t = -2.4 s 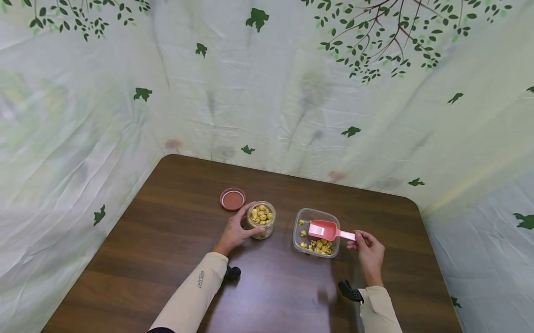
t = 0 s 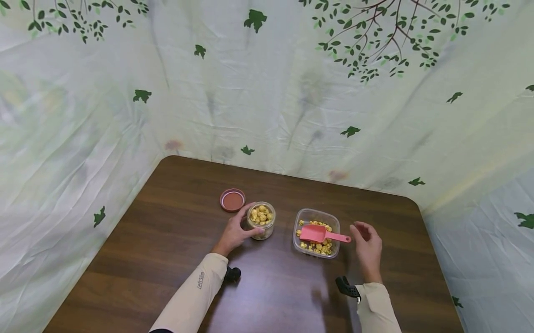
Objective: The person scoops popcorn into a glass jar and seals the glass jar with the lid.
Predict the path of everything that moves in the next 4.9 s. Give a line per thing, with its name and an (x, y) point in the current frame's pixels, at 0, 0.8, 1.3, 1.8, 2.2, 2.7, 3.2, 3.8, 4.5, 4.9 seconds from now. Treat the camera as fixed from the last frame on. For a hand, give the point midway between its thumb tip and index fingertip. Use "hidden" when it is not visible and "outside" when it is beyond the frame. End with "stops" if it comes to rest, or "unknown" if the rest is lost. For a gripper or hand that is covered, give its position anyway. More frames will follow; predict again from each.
left hand: (251, 217) (252, 217) (252, 217) (251, 217) (252, 216) (251, 216) (251, 216) (251, 216) (224, 195) (220, 197)
right hand: (346, 223) (303, 207) (280, 208) (266, 213) (260, 215) stops

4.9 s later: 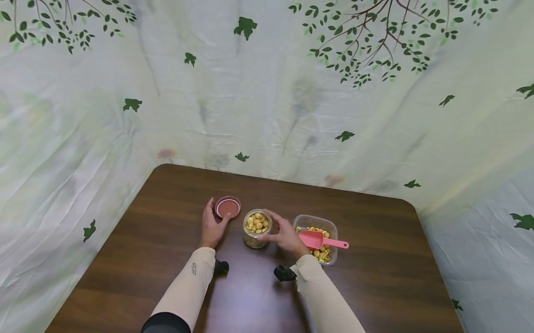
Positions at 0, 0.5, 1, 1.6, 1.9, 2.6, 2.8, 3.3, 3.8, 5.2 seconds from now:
round reddish-pink jar lid: (228, 208) (228, 208) (228, 208) (229, 211) (229, 212) (226, 211) (226, 213) (223, 213) (221, 213) (239, 207)
left hand: (215, 205) (219, 208) (220, 209) (220, 211) (221, 212) (218, 212) (218, 213) (214, 211) (212, 208) (233, 204)

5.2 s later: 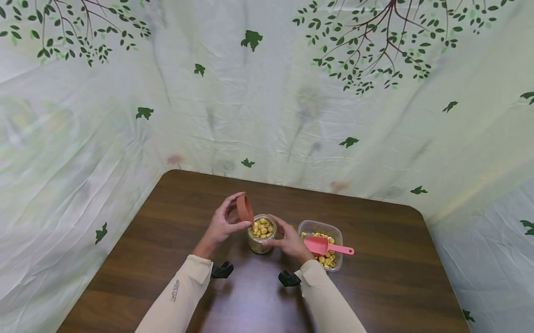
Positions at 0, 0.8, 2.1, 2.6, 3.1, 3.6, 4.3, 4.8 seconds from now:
round reddish-pink jar lid: (244, 210) (255, 211) (263, 224) stops
left hand: (239, 208) (250, 211) (260, 220) stops

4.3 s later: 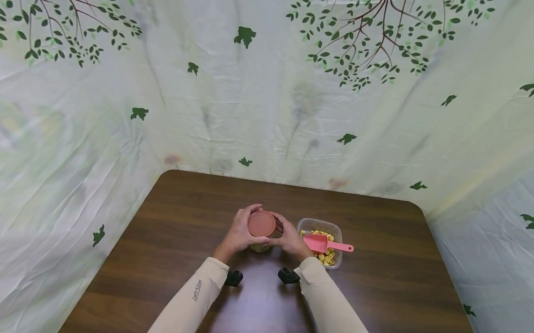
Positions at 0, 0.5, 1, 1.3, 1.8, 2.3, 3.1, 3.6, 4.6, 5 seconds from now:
left hand: (258, 222) (258, 222) (257, 225) (250, 224) (245, 228) (250, 232) stops

